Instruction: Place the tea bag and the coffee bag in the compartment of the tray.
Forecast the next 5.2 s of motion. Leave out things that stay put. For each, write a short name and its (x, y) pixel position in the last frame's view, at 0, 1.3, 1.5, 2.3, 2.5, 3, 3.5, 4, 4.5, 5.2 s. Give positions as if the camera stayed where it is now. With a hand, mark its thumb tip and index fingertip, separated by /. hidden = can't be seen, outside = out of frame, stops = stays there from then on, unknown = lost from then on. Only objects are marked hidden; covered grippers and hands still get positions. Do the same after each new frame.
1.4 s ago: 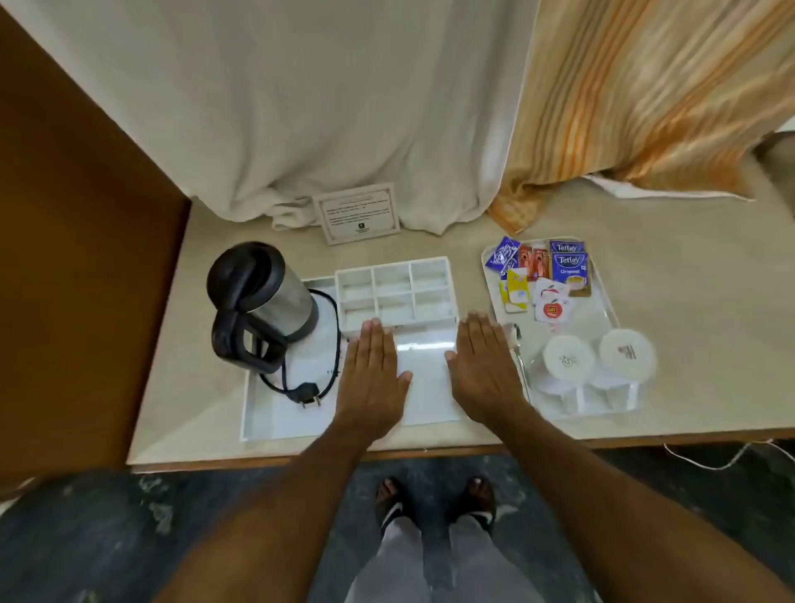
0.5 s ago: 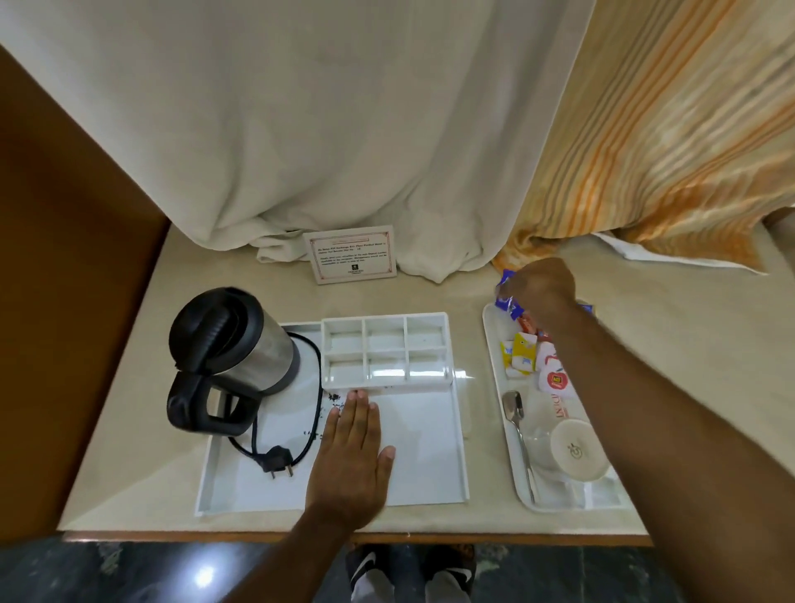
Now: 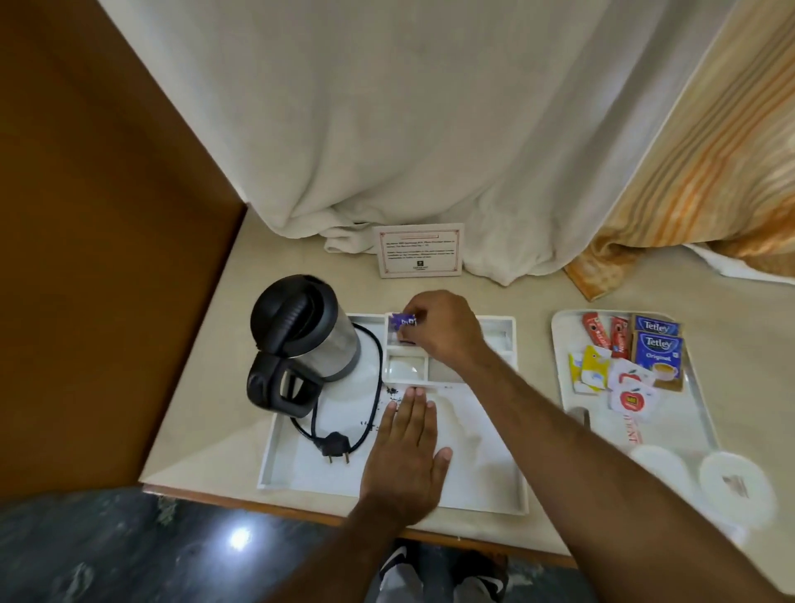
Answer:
red coffee sachets: (606, 333) (572, 324) (585, 317) (446, 325) stops
blue Tetley tea bags: (658, 351) (658, 351) (658, 351) (658, 351) (658, 351) (657, 351) (653, 341) (499, 319) (488, 323) (496, 331)
right hand: (397, 333)/(401, 318) (574, 324)/(590, 322) (575, 310)/(596, 297) (513, 301)/(523, 270) (655, 351)/(646, 319) (668, 378)/(646, 332) (666, 349)/(653, 330) (505, 331)/(501, 320) (491, 338)/(491, 314) (601, 378)/(582, 338)

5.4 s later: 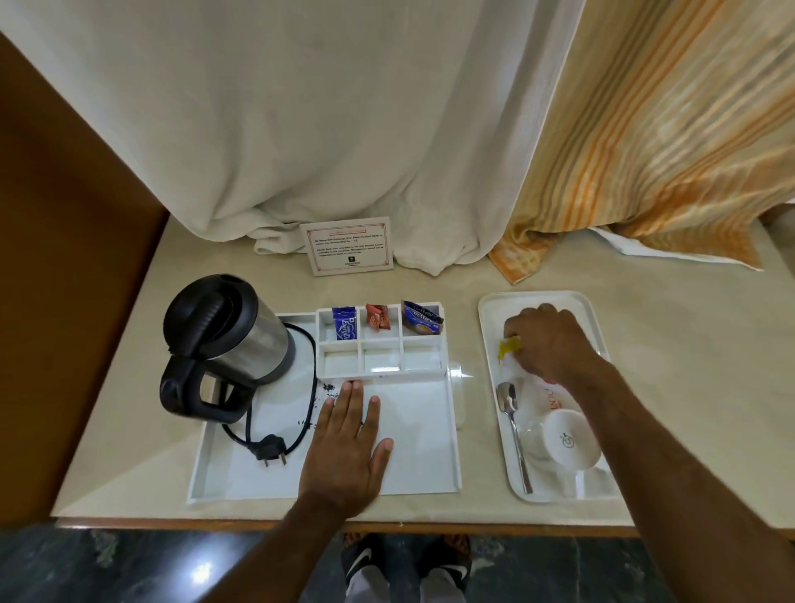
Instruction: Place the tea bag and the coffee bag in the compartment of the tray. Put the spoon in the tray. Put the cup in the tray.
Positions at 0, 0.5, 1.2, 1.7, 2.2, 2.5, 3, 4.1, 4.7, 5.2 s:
yellow sachets: (509, 346) (336, 357) stops
white sachets with red logo: (550, 362) (550, 362) (546, 364) (391, 338) (380, 357) stops
metal spoon: (514, 431) (514, 431) (514, 431) (514, 431) (513, 432) (513, 432) (430, 431) stops
white cup with dark logo: (565, 439) (565, 439) (565, 439) (565, 439) (565, 439) (565, 439) (565, 439) (588, 452) (346, 434) (331, 428)
white cup with red logo: (630, 438) (630, 438) (630, 438) (630, 438) (630, 438) (630, 438) (630, 438) (617, 438) (396, 433) (393, 430)
left hand: (389, 438)/(372, 392) (391, 436)/(372, 391) (389, 440)/(356, 391) (389, 440)/(354, 392) (389, 438)/(352, 390) (388, 439)/(353, 391) (388, 437)/(353, 391) (614, 478)/(565, 399) (363, 469)/(346, 400) (313, 477)/(290, 399)
right hand: (515, 346)/(509, 339) (349, 355)/(340, 349) (553, 379)/(549, 343) (398, 335)/(393, 331) (482, 352)/(479, 328) (508, 386)/(498, 383) (427, 384)/(423, 386) (596, 462)/(624, 401) (389, 466)/(395, 389) (403, 454)/(428, 375)

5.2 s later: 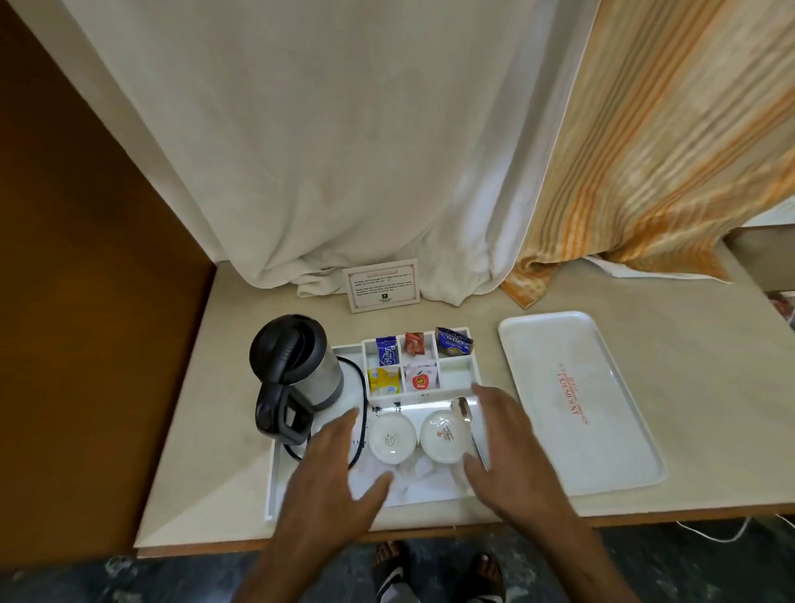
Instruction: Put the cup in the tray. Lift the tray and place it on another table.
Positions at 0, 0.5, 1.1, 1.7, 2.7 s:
small blue sachets: (388, 351) (388, 351) (306, 385) outside outside
red coffee sachets: (415, 343) (415, 343) (335, 361) outside outside
blue Tetley tea bags: (453, 342) (453, 342) (375, 339) outside outside
yellow sachets: (385, 380) (385, 380) (319, 421) outside outside
white sachets with red logo: (421, 378) (421, 378) (358, 397) outside outside
metal spoon: (470, 428) (470, 428) (441, 432) outside outside
white cup with dark logo: (391, 440) (391, 440) (358, 489) outside outside
white cup with red logo: (445, 438) (445, 438) (414, 452) outside outside
white tray with compartments: (378, 424) (379, 423) (338, 471) outside outside
steel and black electric kettle: (296, 370) (296, 370) (196, 475) outside outside
left hand: (389, 477)/(360, 414) (268, 444)/(275, 449) (200, 590)/(211, 586) outside outside
right hand: (460, 453)/(474, 384) (481, 410)/(484, 418) (435, 404)/(438, 398) outside outside

